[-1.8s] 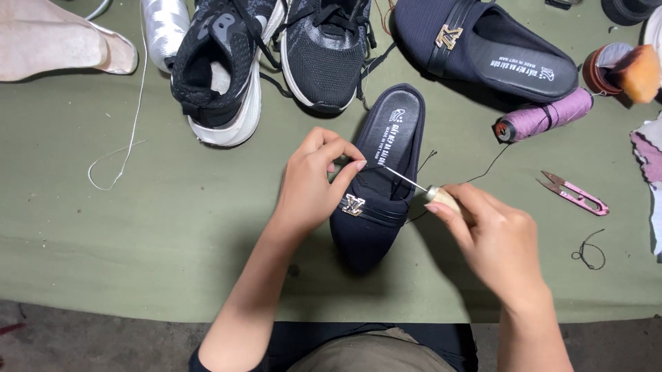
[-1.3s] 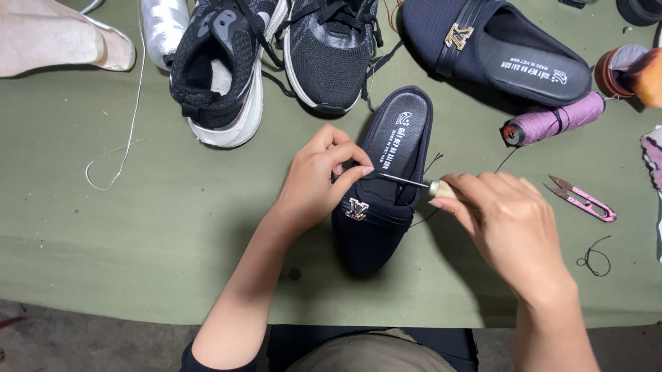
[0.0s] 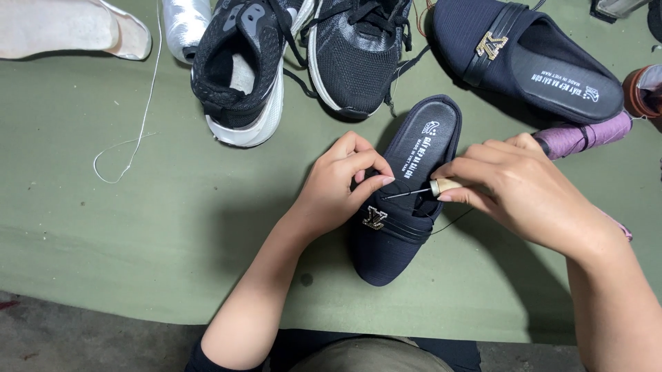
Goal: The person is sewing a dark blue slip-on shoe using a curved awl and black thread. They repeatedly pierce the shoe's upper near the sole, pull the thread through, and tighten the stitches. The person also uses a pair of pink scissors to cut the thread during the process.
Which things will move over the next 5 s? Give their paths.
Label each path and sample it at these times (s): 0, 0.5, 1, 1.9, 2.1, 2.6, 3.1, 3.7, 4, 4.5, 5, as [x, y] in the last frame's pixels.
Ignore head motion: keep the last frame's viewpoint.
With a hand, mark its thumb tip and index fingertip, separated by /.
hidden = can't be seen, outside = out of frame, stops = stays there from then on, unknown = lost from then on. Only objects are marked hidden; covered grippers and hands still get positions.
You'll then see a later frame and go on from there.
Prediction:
dark blue slip-on shoe: [403, 191] [403, 193] [405, 193] [401, 193] [403, 197] [431, 212] [426, 218] [436, 226] [457, 229] [465, 237] [460, 235]
wooden-handled awl: [443, 187] [446, 189] [449, 189] [543, 224] stops
length of black thread: [397, 188] [392, 183] [390, 171] [393, 186] [390, 190] [413, 186] [386, 165] [377, 186] [379, 190] [400, 191] [400, 189]
left hand: [388, 177]/[389, 179] [381, 177]/[382, 176] [375, 173]/[376, 176] [358, 181]/[369, 176] [363, 181]/[370, 177] [402, 180]/[412, 196] [349, 122]/[361, 142] [415, 218]/[398, 224] [435, 252]/[418, 238] [453, 203]/[454, 233] [443, 189]/[446, 220]
right hand: [440, 200]/[441, 186] [445, 203]/[443, 185] [448, 197]/[445, 188] [465, 217]/[472, 195] [405, 198]/[398, 177] [443, 206]/[437, 217] [442, 220]/[428, 222] [451, 219]/[441, 229] [477, 228]/[468, 239] [450, 262]/[446, 230] [443, 263]/[446, 239]

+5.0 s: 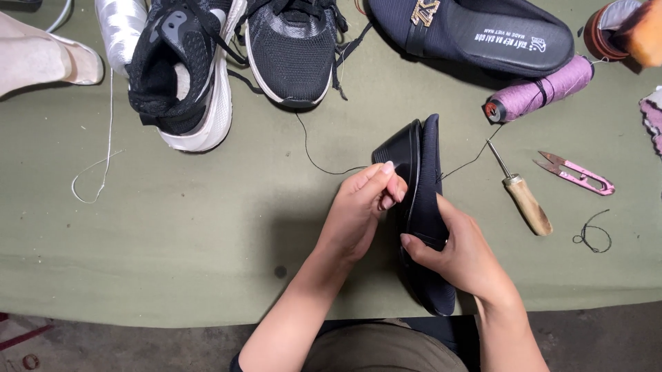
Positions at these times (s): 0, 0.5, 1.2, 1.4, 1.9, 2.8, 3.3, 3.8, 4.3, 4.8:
dark blue slip-on shoe: [421, 210] [415, 215] [413, 219] [414, 219] [412, 218] [403, 215] [405, 210] [408, 213] [365, 208] [353, 201]
length of black thread: [346, 172] [333, 176] [341, 172] [344, 172] [344, 172] [338, 174] [336, 176] [381, 152] [359, 110] [359, 110]
left hand: [389, 165]/[395, 196] [387, 160]/[401, 182] [405, 159]/[422, 181] [407, 159]/[425, 181] [405, 158]/[422, 180] [403, 159]/[417, 181] [400, 155]/[414, 174] [321, 108]/[314, 98] [325, 223]/[335, 196] [334, 228]/[302, 193]
right hand: [407, 240]/[409, 216] [434, 212]/[410, 226] [421, 213]/[452, 233] [416, 211]/[446, 237] [414, 209]/[433, 233] [418, 216]/[436, 230] [421, 215]/[436, 228] [442, 225]/[460, 237] [406, 269]/[401, 272] [523, 210]/[543, 189]

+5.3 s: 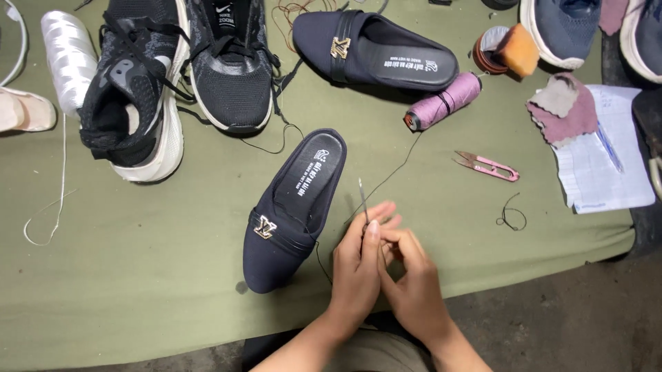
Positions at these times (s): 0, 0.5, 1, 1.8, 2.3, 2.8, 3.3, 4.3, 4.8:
wooden-handled awl: [370, 236] [320, 255] [337, 270] [348, 289] [349, 287] [347, 284] [346, 287] [354, 292] [346, 290]
pink thread snips: [487, 166] [488, 161] [419, 218] [402, 232] [399, 232] [395, 239] [393, 241] [397, 244] [395, 247]
left hand: [374, 225]/[389, 207] [299, 233]/[336, 230] [314, 245]/[356, 251] [329, 265]/[373, 273] [333, 262]/[372, 275] [333, 267]/[367, 273] [330, 268]/[367, 281] [337, 269]/[375, 282] [328, 267]/[365, 279]
right hand: [372, 252]/[369, 241] [488, 170]/[501, 160] [413, 222]/[410, 235] [392, 235]/[407, 252] [390, 237]/[408, 249] [385, 243]/[400, 259] [384, 244]/[400, 262] [387, 251]/[399, 261] [384, 253]/[405, 267]

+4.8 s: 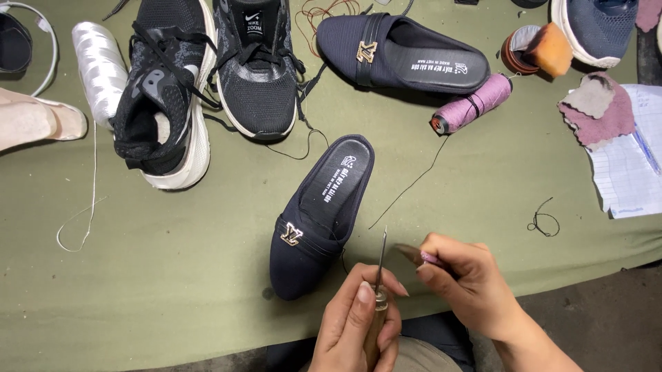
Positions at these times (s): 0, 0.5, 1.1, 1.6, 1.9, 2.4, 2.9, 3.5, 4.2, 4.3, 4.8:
wooden-handled awl: [380, 302] [384, 311] [381, 311] [382, 312] [383, 322] [375, 326] [377, 326] [365, 308] [381, 304] stops
pink thread snips: [429, 258] [434, 256] [433, 256] [447, 247] [436, 259] [448, 262] [448, 267] [488, 257] [435, 274] stops
left hand: [367, 281]/[403, 293] [371, 293]/[407, 304] [372, 292]/[406, 303] [372, 293]/[409, 308] [371, 296]/[411, 318] [372, 298]/[404, 328] [373, 302]/[407, 327] [360, 294]/[393, 311] [380, 303]/[405, 313] [380, 303]/[404, 313] [382, 306]/[401, 319]
right hand: [419, 264]/[440, 279] [422, 262]/[445, 279] [420, 262]/[445, 274] [435, 251]/[450, 266] [425, 266]/[449, 280] [434, 271]/[459, 279] [430, 275]/[456, 281] [467, 260]/[483, 256] [422, 280]/[437, 297] [420, 281]/[434, 299] [414, 285]/[426, 299]

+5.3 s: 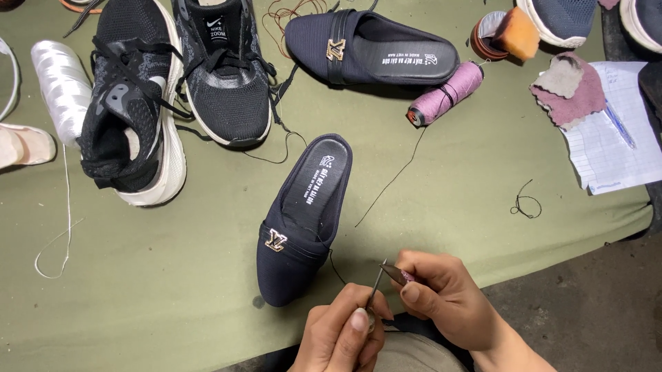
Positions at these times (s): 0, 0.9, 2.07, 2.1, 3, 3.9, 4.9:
dark blue slip-on shoe: [304, 220] [304, 220] [304, 220] [304, 220] [324, 228] [351, 244] [347, 241]
wooden-handled awl: [368, 313] [362, 300] [387, 252] [388, 252] [405, 222] [389, 233] [431, 245]
pink thread snips: [408, 278] [505, 152] [483, 158] stops
length of black thread: [295, 133] [295, 133] [295, 133] [295, 133] [295, 133] [321, 155] [314, 227]
left hand: [363, 308]/[389, 321] [352, 274]/[380, 296] [385, 275]/[374, 235] [381, 281]/[363, 234] [301, 241]/[291, 237] [338, 229]/[336, 223] [285, 226]/[277, 224]
right hand: [405, 287]/[407, 299] [493, 153]/[504, 160] [414, 239]/[402, 223] [416, 231]/[403, 217] [384, 225]/[381, 230] [358, 246]/[382, 253] [412, 257]/[406, 254]

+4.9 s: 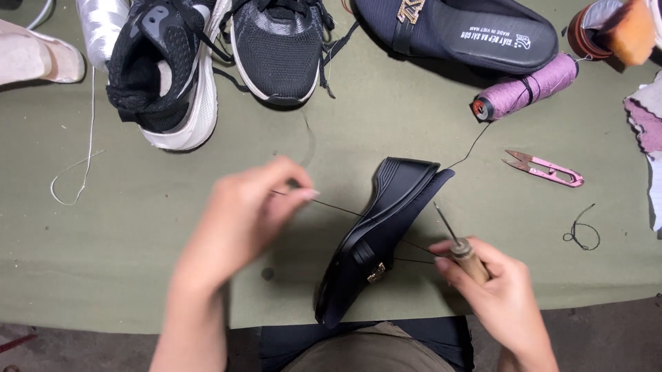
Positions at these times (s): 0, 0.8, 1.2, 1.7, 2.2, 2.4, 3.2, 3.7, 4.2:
dark blue slip-on shoe: [378, 232] [399, 224] [374, 221] [370, 206] [362, 196] [362, 197] [352, 178] [367, 166] [367, 167]
wooden-handled awl: [464, 254] [557, 274] [459, 276] [418, 212] [428, 250] [399, 230] [387, 193] [402, 175] [399, 166]
length of black thread: [336, 207] [286, 179] stops
left hand: [311, 200]/[304, 197] [416, 253]/[382, 221] [339, 221]/[334, 203] [336, 198]/[342, 196] [326, 187]/[333, 194] [321, 188]/[328, 201] [322, 168]/[319, 165] [332, 147]/[329, 146] [338, 146]/[336, 142]
right hand: [440, 262]/[434, 258] [542, 282]/[555, 268] [464, 285]/[460, 266] [405, 216]/[426, 207] [421, 274]/[434, 237] [411, 238]/[405, 227] [395, 195]/[400, 193] [408, 176]/[412, 171] [409, 161]/[432, 177]

